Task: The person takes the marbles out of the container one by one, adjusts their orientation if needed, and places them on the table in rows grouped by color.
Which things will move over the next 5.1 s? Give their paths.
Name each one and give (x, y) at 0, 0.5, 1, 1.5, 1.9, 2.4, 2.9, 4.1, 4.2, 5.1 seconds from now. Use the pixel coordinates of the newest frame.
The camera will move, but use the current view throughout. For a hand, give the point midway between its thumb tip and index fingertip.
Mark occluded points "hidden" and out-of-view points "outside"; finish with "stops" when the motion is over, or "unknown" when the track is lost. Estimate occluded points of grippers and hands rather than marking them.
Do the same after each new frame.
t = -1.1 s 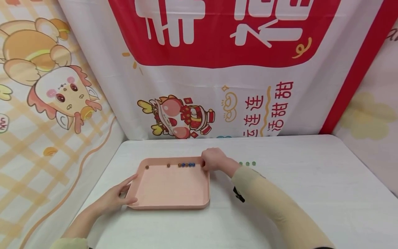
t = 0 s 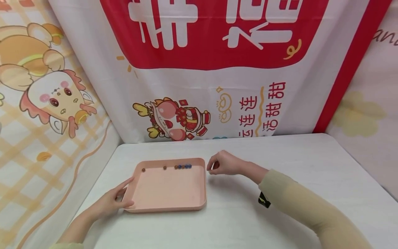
brown marble: (208, 170) (227, 166) (237, 165) (239, 168) stops
right hand: (206, 172) (223, 169) (234, 167) (235, 169) (235, 170) (235, 171) (233, 157) (178, 168) stops

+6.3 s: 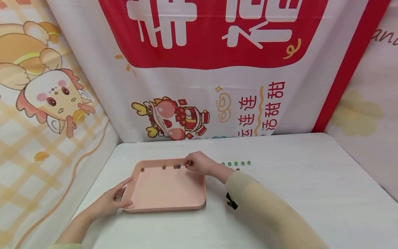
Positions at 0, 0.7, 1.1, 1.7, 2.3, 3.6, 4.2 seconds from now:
brown marble: (186, 165) (207, 167) (224, 167) (247, 168) (248, 169) (245, 170) (245, 169)
right hand: (182, 167) (203, 170) (220, 170) (243, 170) (245, 170) (241, 167) (226, 155)

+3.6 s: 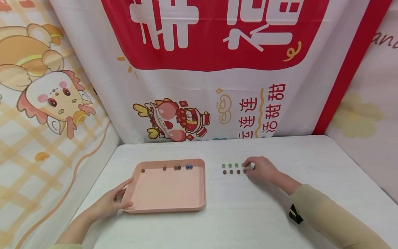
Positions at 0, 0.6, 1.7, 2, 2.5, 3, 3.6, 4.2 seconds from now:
brown marble: (176, 168) (176, 168) (176, 168) (176, 168) (176, 168) (178, 172) (183, 167) (196, 167)
right hand: (242, 169) (226, 156) (171, 171) (170, 171) (173, 172) (175, 174) (179, 171) (191, 170)

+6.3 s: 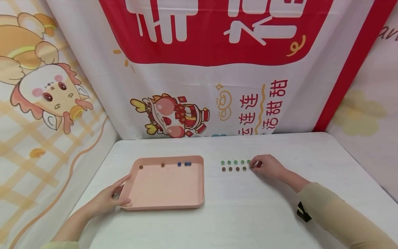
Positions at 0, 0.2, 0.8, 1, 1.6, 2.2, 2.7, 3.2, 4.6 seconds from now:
brown marble: (163, 165) (163, 165) (163, 165) (163, 165) (163, 165) (163, 165) (163, 165) (163, 165) (171, 172)
right hand: (248, 168) (247, 168) (247, 168) (247, 163) (222, 153) (190, 162) (166, 169) (154, 169) (167, 175)

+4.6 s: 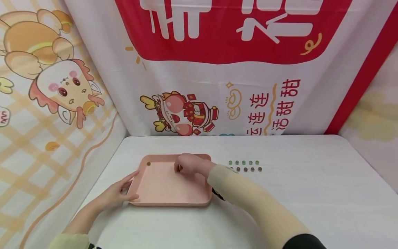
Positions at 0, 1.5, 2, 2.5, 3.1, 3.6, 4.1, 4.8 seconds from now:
brown marble: (178, 169) (209, 164) (237, 162) (264, 163) (267, 168) stops
right hand: (174, 172) (206, 167) (234, 163) (261, 164) (264, 168) (263, 169) (256, 158) (191, 150)

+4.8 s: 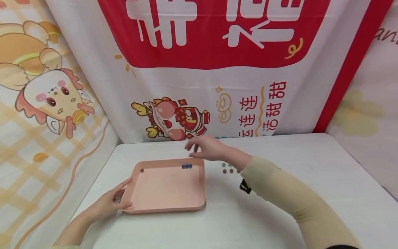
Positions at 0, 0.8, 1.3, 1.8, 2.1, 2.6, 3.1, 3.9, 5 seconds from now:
brown marble: (142, 170) (142, 170) (142, 170) (142, 169) (141, 171) (142, 170) (141, 170) (144, 170) (164, 160)
right hand: (184, 154) (148, 167) (143, 171) (139, 174) (139, 176) (138, 172) (138, 173) (142, 174) (159, 162)

